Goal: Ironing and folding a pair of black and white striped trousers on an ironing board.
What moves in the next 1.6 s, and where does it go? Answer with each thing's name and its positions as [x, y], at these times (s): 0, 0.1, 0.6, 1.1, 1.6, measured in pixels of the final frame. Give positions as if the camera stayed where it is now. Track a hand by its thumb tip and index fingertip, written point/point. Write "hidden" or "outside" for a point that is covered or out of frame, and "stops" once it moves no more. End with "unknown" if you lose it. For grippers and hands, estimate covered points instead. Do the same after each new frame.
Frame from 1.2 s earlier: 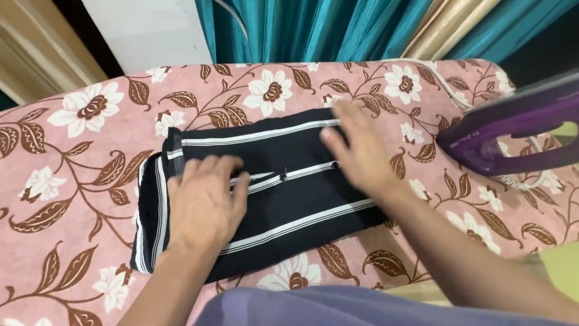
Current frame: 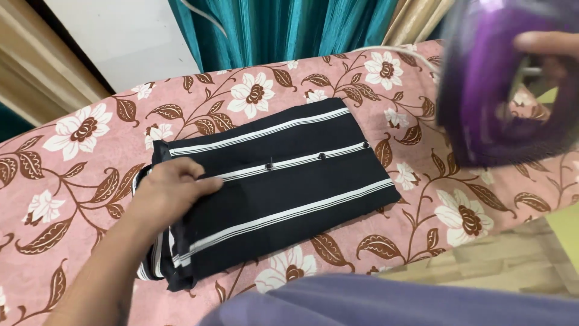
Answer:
purple steam iron: [461, 89] [459, 88] [156, 181] [84, 144] [88, 147]
left hand: [218, 188]/[202, 187] [211, 186]/[194, 183] [142, 177]/[136, 163] [132, 188]/[115, 152] [138, 192]/[123, 156]

